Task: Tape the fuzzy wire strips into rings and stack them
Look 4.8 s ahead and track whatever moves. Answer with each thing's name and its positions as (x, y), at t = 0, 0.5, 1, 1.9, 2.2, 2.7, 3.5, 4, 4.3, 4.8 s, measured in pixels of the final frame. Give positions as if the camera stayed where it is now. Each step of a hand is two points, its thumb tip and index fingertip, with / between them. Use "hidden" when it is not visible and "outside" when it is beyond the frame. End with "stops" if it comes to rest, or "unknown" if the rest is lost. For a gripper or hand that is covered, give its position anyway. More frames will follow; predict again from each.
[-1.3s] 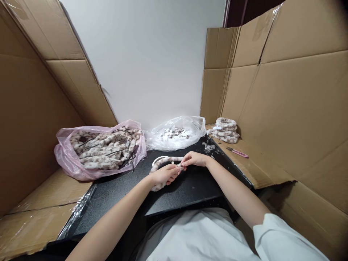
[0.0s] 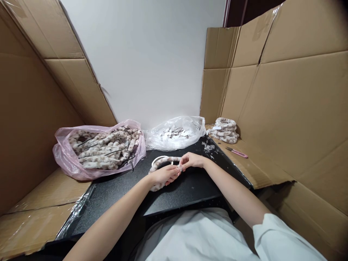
fuzzy white and brown wire strip: (158, 164) (158, 164) (151, 152) (154, 150) (164, 191) (128, 177) (121, 148) (120, 147) (119, 147) (122, 146)
white tape roll: (159, 160) (159, 160) (159, 160) (159, 160) (159, 160) (161, 164) (125, 146) stops
left hand: (183, 168)/(178, 176) (182, 166)/(177, 173) (152, 129)/(145, 140) (138, 125)/(134, 136) (172, 151)/(167, 161) (160, 169)/(159, 169) (129, 151)/(127, 159) stops
right hand: (181, 170)/(180, 168) (179, 168)/(179, 164) (149, 151)/(155, 155) (187, 140)/(187, 144) (170, 142)/(168, 140) (152, 222)/(145, 199) (129, 193)/(133, 174) (189, 156)/(193, 147) (136, 182)/(141, 167) (136, 166)/(141, 156)

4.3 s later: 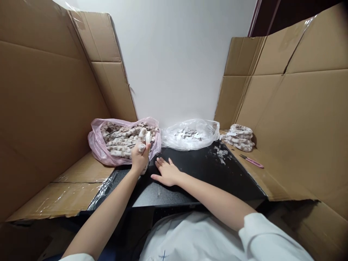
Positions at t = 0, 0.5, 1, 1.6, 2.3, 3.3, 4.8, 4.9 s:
fuzzy white and brown wire strip: (141, 140) (144, 139) (146, 140) (150, 142) (152, 143) (159, 148) (148, 165) (148, 165)
white tape roll: (148, 138) (150, 140) (153, 141) (156, 143) (158, 144) (164, 148) (170, 157) (171, 159)
left hand: (149, 145)/(145, 152) (150, 146)/(146, 153) (153, 147)/(149, 154) (156, 148)/(151, 155) (159, 150)/(154, 157) (164, 154)/(159, 158) (173, 165)/(178, 157) (174, 167)/(179, 159)
right hand: (152, 174)/(156, 161) (151, 160)/(156, 151) (190, 163)/(193, 152) (165, 181)/(165, 166) (194, 175)/(191, 160) (181, 205)/(174, 180) (201, 144)/(192, 145) (194, 149)/(190, 148)

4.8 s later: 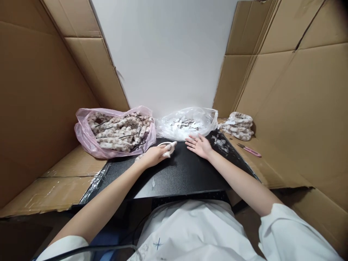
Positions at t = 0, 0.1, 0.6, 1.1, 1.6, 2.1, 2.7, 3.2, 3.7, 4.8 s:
fuzzy white and brown wire strip: (141, 157) (141, 157) (161, 159) (169, 161) (166, 165) (168, 166) stops
white tape roll: (165, 148) (166, 150) (186, 144) (162, 150) stops
small white tag: hidden hidden hidden hidden hidden hidden (190, 143) (190, 145) (188, 144) (186, 155)
left hand: (169, 157)/(174, 149) (169, 158)/(174, 150) (183, 147)/(178, 153) (175, 139)/(177, 145) (182, 143)/(183, 146) (182, 145)/(179, 145) (182, 142)/(180, 143) (187, 145)/(184, 149) (184, 142)/(183, 145) (184, 146)/(181, 150)
right hand: (197, 134)/(188, 136) (190, 139)/(186, 138) (182, 150)/(182, 142) (188, 144)/(186, 145) (191, 128)/(189, 128) (190, 128)/(189, 129) (189, 138)/(192, 137) (190, 139)/(195, 134) (186, 142)/(191, 135) (185, 146)/(186, 145)

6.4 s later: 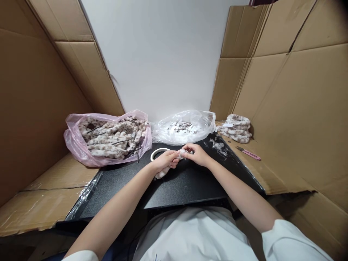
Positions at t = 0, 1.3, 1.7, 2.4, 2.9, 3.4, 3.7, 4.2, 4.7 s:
fuzzy white and brown wire strip: (162, 173) (164, 174) (162, 171) (163, 172) (169, 173) (173, 177) stops
white tape roll: (159, 155) (159, 155) (159, 155) (163, 157) (180, 151) (183, 148) (175, 148) (172, 148) (172, 150)
left hand: (182, 152)/(179, 158) (181, 151)/(182, 154) (176, 147)/(177, 147) (159, 138)/(160, 136) (167, 145)/(170, 143) (180, 153)/(180, 157) (180, 155)/(175, 160) stops
right hand: (182, 155)/(181, 153) (180, 153)/(181, 156) (183, 146)/(181, 150) (172, 162)/(168, 158) (188, 144)/(187, 148) (191, 139)/(186, 146) (181, 153)/(182, 149) (179, 152)/(179, 152) (180, 152)/(179, 154)

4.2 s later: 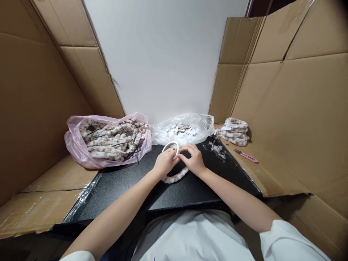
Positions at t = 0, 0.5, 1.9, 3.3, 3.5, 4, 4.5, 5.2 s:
white tape roll: (171, 150) (172, 152) (182, 154) (176, 151) stops
left hand: (179, 158)/(174, 160) (179, 158)/(174, 161) (176, 152)/(182, 150) (180, 155)/(178, 159) stops
right hand: (178, 154)/(178, 154) (179, 154)/(179, 156) (188, 144)/(188, 149) (182, 151)/(183, 151) (181, 152)/(183, 153) (182, 153)/(184, 151) (184, 154)/(189, 148) (193, 153)/(194, 145)

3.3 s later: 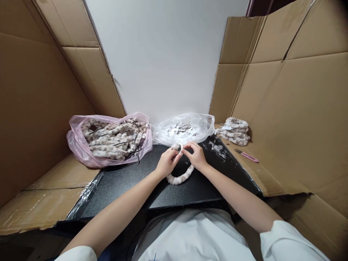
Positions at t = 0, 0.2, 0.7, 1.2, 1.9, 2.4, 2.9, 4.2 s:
fuzzy white and brown wire strip: (176, 181) (176, 181) (176, 180) (176, 180) (176, 178) (176, 177) (176, 179) (169, 171)
right hand: (182, 150)/(183, 151) (181, 152)/(184, 153) (182, 153)/(184, 151) (184, 153)/(190, 148) (193, 152)/(194, 145) (204, 153)/(205, 147) (204, 146)/(206, 143) (196, 156)/(194, 153)

